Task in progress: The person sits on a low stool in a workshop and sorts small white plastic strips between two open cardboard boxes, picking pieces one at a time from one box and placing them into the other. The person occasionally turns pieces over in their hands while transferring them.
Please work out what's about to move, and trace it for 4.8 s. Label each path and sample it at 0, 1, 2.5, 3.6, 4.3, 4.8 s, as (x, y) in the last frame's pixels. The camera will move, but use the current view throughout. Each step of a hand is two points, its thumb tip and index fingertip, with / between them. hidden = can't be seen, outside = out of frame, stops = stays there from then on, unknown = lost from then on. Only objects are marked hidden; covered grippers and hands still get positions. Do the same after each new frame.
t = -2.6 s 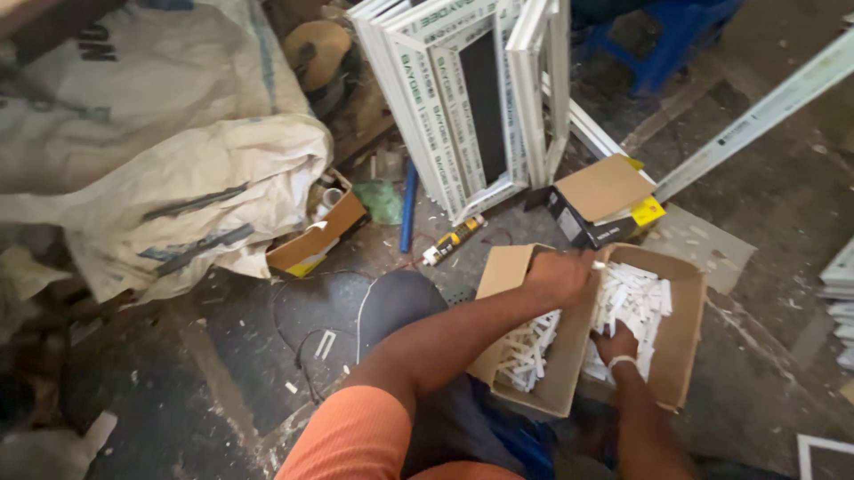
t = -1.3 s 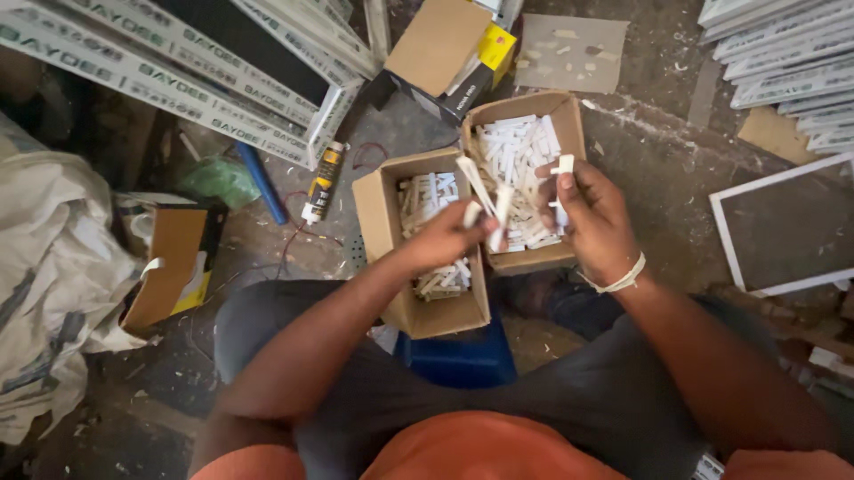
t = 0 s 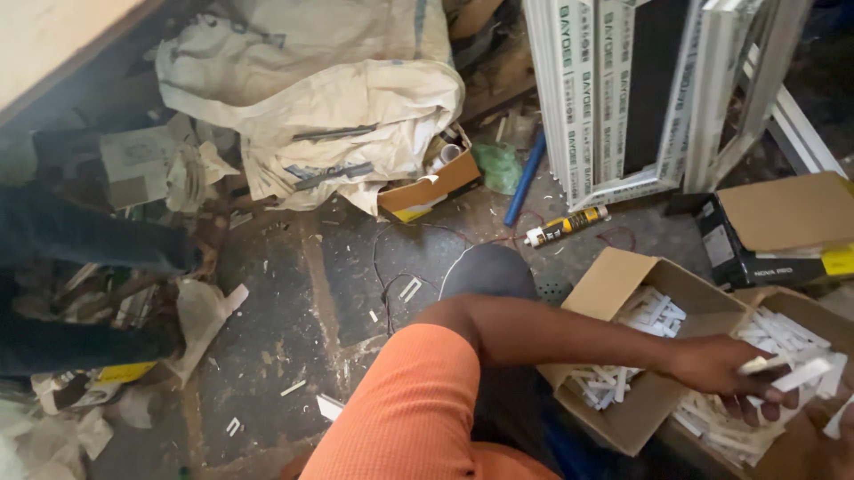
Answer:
white plastic strip: (763, 364) (763, 343) (751, 416) (758, 376) (740, 381) (739, 366)
white plastic strip: (839, 419) (829, 400) (814, 395) (827, 398) (801, 402) (802, 389)
white plastic strip: (803, 375) (811, 360) (806, 397) (816, 392) (791, 395) (791, 388)
left hand: (796, 399)/(812, 410) (791, 388)/(796, 375) (741, 428)/(819, 375) (728, 376)/(813, 372) (711, 375)/(785, 374) (761, 405)/(789, 373)
right hand: (791, 365)/(830, 358) (811, 372)/(853, 378) (786, 407)/(832, 419) outside (822, 413)/(824, 425) (812, 406)/(840, 405)

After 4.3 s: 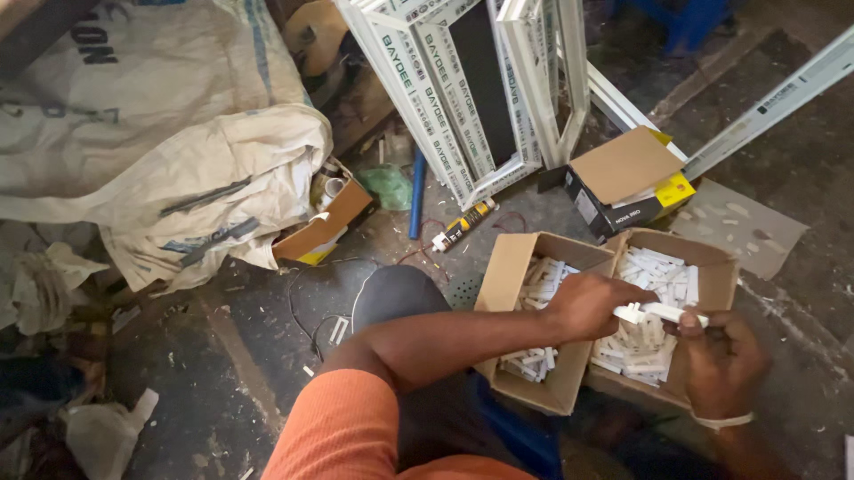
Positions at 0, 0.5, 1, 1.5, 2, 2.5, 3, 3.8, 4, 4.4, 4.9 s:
white plastic strip: (630, 313) (625, 302) (614, 329) (608, 349) (606, 328) (624, 360) (621, 349) (609, 330) (619, 350) (645, 343) (666, 305)
white plastic strip: (674, 315) (671, 304) (659, 314) (648, 324) (648, 322) (662, 321) (662, 313) (664, 314) (666, 316) (692, 310) (719, 292)
left hand: (609, 317)/(657, 296) (648, 328)/(659, 294) (605, 336)/(643, 315) (605, 347)/(663, 300) (597, 332)/(662, 306) (609, 364)/(661, 286) (604, 353)/(657, 293) (616, 330)/(663, 301) (601, 354)/(664, 298) (626, 345)/(679, 296) (668, 317)/(707, 280)
right hand: (689, 318)/(694, 327) (681, 315)/(698, 307) (660, 329)/(677, 323) (650, 333)/(661, 333) (657, 336)/(661, 332) (681, 324)/(689, 321) (661, 322)/(672, 319) (667, 327)/(680, 316) (681, 327)/(688, 318) (698, 323)/(702, 324) (730, 295)/(719, 297)

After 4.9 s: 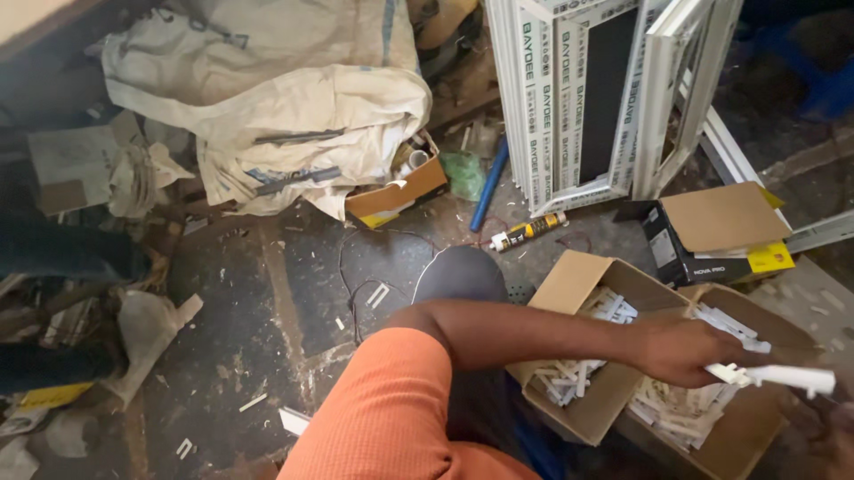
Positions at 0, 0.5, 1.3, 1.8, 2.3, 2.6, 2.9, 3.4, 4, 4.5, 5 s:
white plastic strip: (727, 373) (706, 381) (690, 284) (686, 348) (684, 341) (690, 342) (707, 344) (708, 350) (696, 355) (682, 352) (682, 357)
white plastic strip: (793, 379) (763, 387) (756, 377) (722, 371) (715, 376) (725, 379) (722, 377) (718, 377) (721, 381) (731, 371) (724, 370)
left hand: (726, 387)/(785, 362) (704, 401)/(764, 379) (716, 309)/(706, 291) (701, 373)/(695, 385) (706, 360)/(707, 376) (714, 370)/(708, 357) (715, 345)/(714, 340) (704, 368)/(704, 348) (701, 379)/(698, 354) (685, 368)/(694, 358) (684, 374)/(683, 357)
right hand: (803, 386)/(789, 384) (800, 388)/(790, 398) (788, 400)/(793, 409) (721, 377)/(723, 360) (743, 380)/(743, 369) (757, 382)/(756, 370) (748, 378)/(749, 368) (746, 379)/(746, 368) (748, 379)/(749, 367) (753, 385)/(763, 371) (734, 380)/(748, 361)

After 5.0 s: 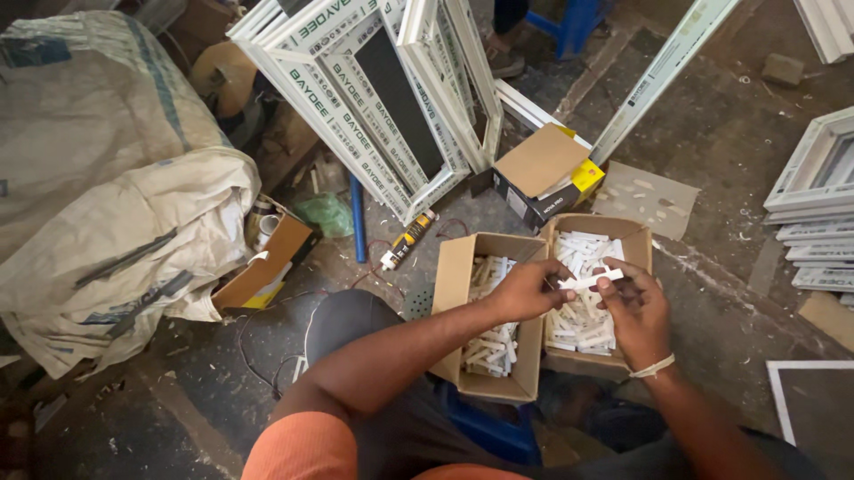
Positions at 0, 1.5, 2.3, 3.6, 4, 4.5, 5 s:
white plastic strip: (566, 284) (569, 279) (574, 268) (573, 280) (570, 284) (565, 289) (542, 262)
white plastic strip: (595, 279) (603, 281) (569, 282) (630, 274) (626, 275) (623, 281) (653, 286)
left hand: (572, 297)/(567, 283) (573, 290)/(572, 280) (585, 268)/(578, 256) (581, 267)/(584, 256) (579, 270)/(582, 261) (574, 274)/(575, 264) (543, 250)/(540, 234)
right hand: (602, 283)/(605, 263) (603, 279)/(605, 276) (579, 295)/(575, 289) (624, 269)/(638, 245) (621, 268)/(629, 250) (619, 273)/(628, 251) (642, 271)/(658, 263)

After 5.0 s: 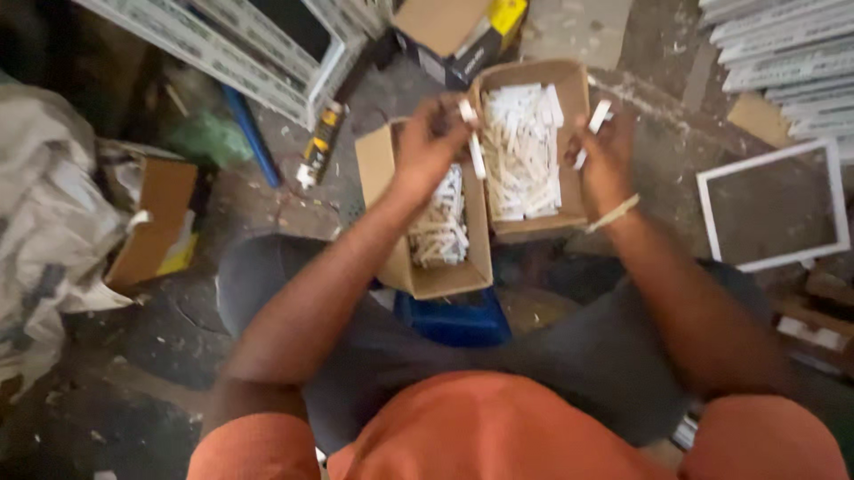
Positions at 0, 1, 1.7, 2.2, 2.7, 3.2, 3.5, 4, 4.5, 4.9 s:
white plastic strip: (472, 137) (466, 122) (461, 104) (492, 119) (492, 139) (486, 147) (484, 134) (499, 139) (490, 137) (511, 159)
white plastic strip: (592, 133) (556, 167) (571, 163) (585, 160) (543, 184) (556, 178) (587, 162) (556, 181) (558, 185) (552, 192)
white plastic strip: hidden hidden hidden (540, 138) (508, 148) (517, 156) (548, 135) (524, 149) (526, 150) (521, 155)
left hand: (471, 123)/(465, 104) (468, 82)/(450, 80) (470, 94)/(457, 88) (501, 136)/(493, 105) (497, 164)/(498, 152) (497, 176)/(499, 151) (484, 172)/(498, 131) (481, 170)/(497, 107) (483, 170)/(487, 108) (496, 181)/(514, 146)
right hand: (580, 119)/(596, 105) (537, 176)/(547, 153) (519, 204)/(519, 186) (535, 163)/(541, 157) (500, 185)/(506, 169) (521, 155)/(529, 152) (551, 134)/(566, 119) (524, 154)/(541, 136) (526, 155)/(545, 138) (517, 169)/(529, 172)

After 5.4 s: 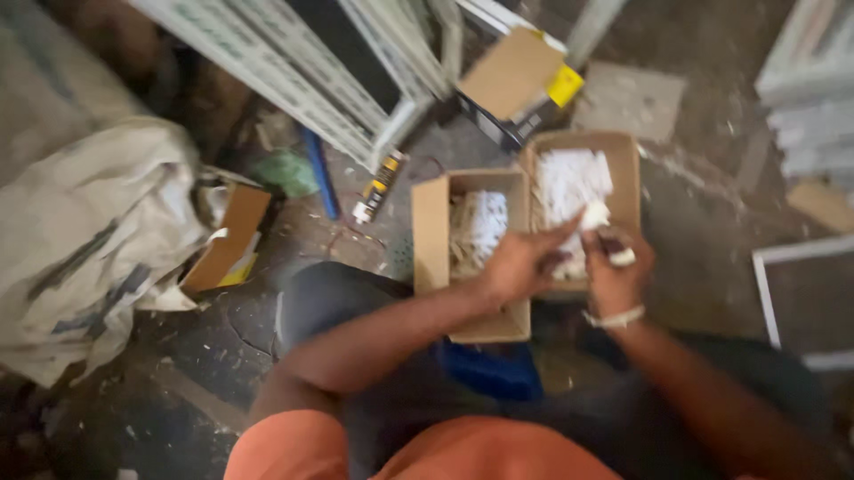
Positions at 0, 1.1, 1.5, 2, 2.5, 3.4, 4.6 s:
white plastic strip: (587, 217) (598, 189) (597, 193) (598, 201) (599, 198) (595, 186) (491, 140)
white plastic strip: (622, 256) (648, 209) (648, 213) (648, 222) (649, 217) (644, 217) hidden
white plastic strip: (595, 215) (610, 185) (608, 190) (609, 197) (610, 193) (606, 186) (491, 140)
left hand: (561, 264)/(583, 208) (586, 208)/(584, 193) (582, 215)/(577, 198) (581, 220)/(578, 202) (581, 219)/(579, 206) (562, 199)/(583, 174) (528, 151)/(527, 159)
right hand: (586, 235)/(596, 233) (611, 189)/(625, 173) (610, 191)/(627, 182) (610, 199)/(631, 195) (611, 195)/(630, 186) (605, 196)/(621, 181) (562, 217)/(573, 194)

